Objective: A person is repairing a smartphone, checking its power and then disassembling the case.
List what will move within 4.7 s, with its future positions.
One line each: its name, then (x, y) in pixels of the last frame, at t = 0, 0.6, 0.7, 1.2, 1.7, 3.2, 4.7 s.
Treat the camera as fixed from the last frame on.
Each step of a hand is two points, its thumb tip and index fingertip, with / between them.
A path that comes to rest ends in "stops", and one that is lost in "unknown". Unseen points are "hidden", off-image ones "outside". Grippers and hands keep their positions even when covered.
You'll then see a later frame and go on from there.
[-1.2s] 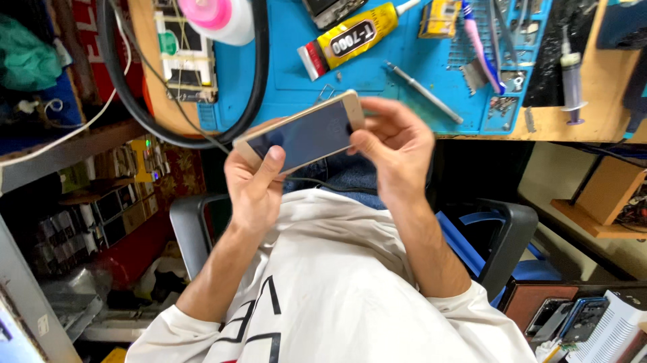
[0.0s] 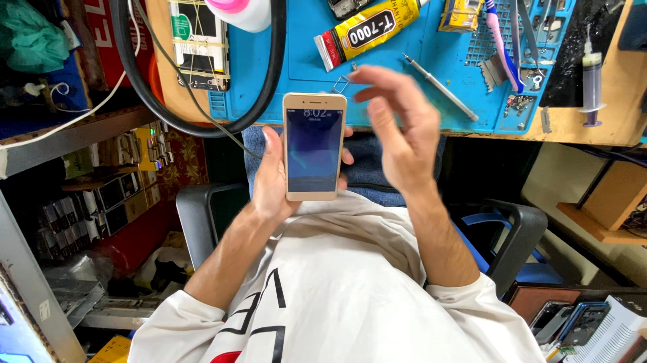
gold smartphone: (313, 147) (293, 142) (297, 139) (349, 150) (342, 157) (310, 84) (321, 87)
dark charging cable: (226, 133) (226, 133) (226, 133) (226, 133) (226, 133) (237, 144) (233, 148)
small wire SIM ejector pin: (341, 85) (351, 74) (352, 72) hidden hidden hidden hidden
left hand: (266, 127)/(338, 118) (246, 132)/(319, 113) (281, 146)/(315, 113) (359, 167)/(372, 130) (351, 164)/(371, 153) (258, 76)/(319, 38) (265, 90)/(348, 50)
right hand: (366, 105)/(355, 76) (355, 84)/(348, 93) (361, 83)/(355, 93) (373, 108)/(387, 99) (345, 123)/(345, 133) (354, 161)/(343, 158) (363, 154)/(347, 147)

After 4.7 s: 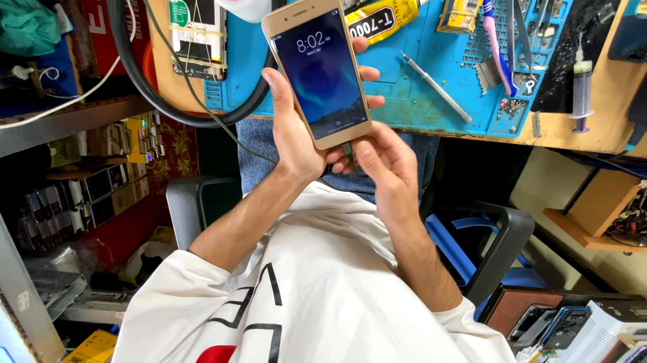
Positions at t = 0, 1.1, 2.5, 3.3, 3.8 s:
gold smartphone: (317, 73) (329, 81) (325, 79) (325, 81) (325, 85)
left hand: (261, 72)/(346, 38) (286, 66)/(359, 53) (280, 58)/(353, 52) (266, 63)/(339, 45) (264, 67)/(335, 45)
right hand: (357, 143)/(341, 137) (364, 133)/(363, 112) stops

